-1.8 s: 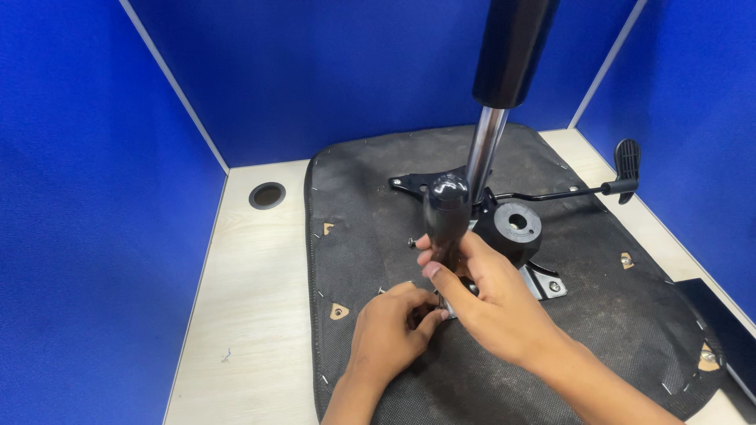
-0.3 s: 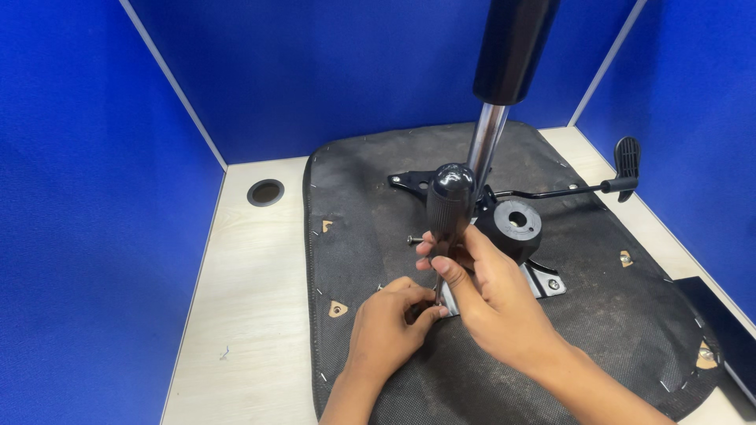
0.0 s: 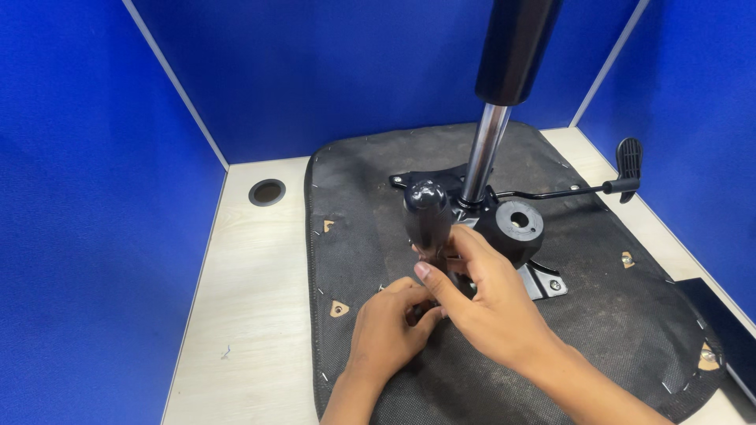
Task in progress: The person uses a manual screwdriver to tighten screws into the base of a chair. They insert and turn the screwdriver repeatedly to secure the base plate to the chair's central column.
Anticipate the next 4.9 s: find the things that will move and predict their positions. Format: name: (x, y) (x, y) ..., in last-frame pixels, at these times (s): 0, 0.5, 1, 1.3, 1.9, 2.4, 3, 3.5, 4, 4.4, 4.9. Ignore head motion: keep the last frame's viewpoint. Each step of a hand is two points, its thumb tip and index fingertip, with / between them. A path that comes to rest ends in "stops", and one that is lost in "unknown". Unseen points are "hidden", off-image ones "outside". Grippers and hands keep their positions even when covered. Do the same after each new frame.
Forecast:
black-handled screwdriver: (430, 234) (449, 222) (461, 221) (466, 220) (429, 224) (438, 220) (445, 225) (456, 219) (441, 225) (448, 217) (455, 226)
right hand: (421, 268)/(417, 244) (436, 255)/(430, 235) (441, 254)/(439, 235) (443, 252)/(441, 233) (438, 256)/(423, 235) (426, 256)/(425, 239) (422, 260)/(422, 241) (427, 265)/(433, 234) (430, 271)/(445, 228) (430, 261)/(435, 234) (432, 266)/(435, 231)

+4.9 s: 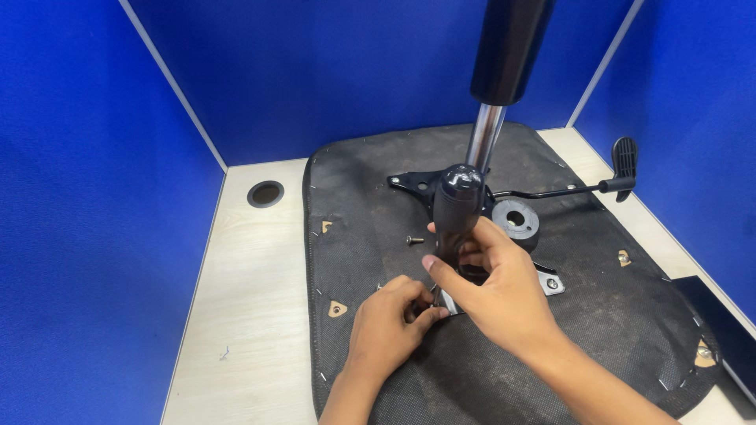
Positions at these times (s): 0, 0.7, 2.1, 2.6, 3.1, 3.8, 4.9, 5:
black-handled screwdriver: (452, 226) (458, 229) (439, 231) (454, 224) (440, 223) (466, 218) stops
right hand: (430, 266)/(433, 231) (425, 267)/(429, 243) (427, 269)/(422, 244) (425, 263)/(429, 237) (419, 259)/(417, 242) (441, 249)/(442, 227) (449, 256)/(447, 229) (447, 257)/(443, 230)

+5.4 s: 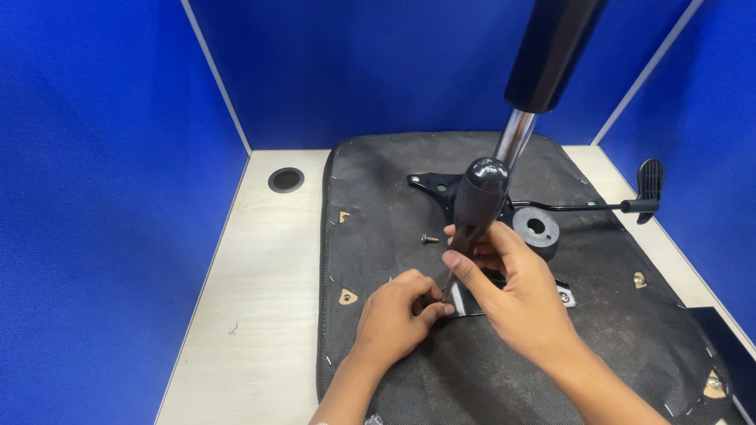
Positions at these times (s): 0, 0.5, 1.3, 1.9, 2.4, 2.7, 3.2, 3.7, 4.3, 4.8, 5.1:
black-handled screwdriver: (471, 220) (461, 218) (480, 220) (474, 211) (484, 216) (485, 219) (458, 223) (456, 224) (491, 219) (479, 211) (482, 212)
right hand: (451, 260)/(454, 236) (450, 257)/(448, 234) (445, 261)/(459, 246) (455, 250)/(460, 221) (454, 254)/(462, 228) (460, 260)/(458, 221) (447, 263)/(459, 231) (451, 263)/(447, 244) (457, 255)/(468, 221) (455, 245)/(457, 215) (454, 247)/(462, 222)

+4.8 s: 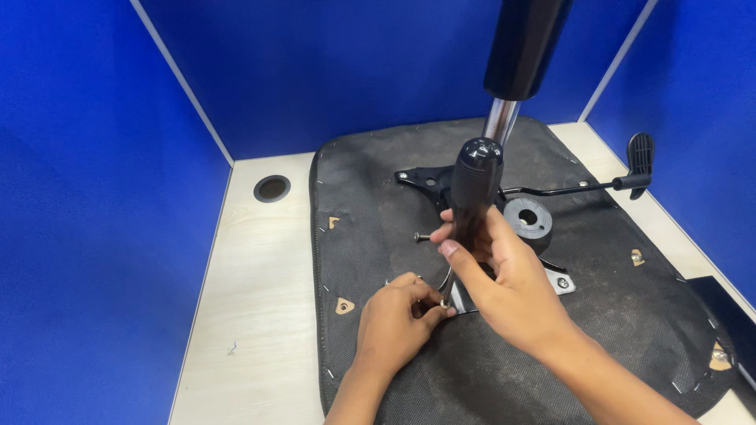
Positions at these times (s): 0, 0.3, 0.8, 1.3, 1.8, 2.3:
black-handled screwdriver: (468, 208) (471, 209) (476, 216) (481, 212) (465, 217) (457, 224)
right hand: (447, 246)/(446, 214) (446, 248)/(451, 220) (443, 251)/(455, 229) (459, 247)/(456, 215) (443, 255)/(450, 234) (438, 266)/(447, 231)

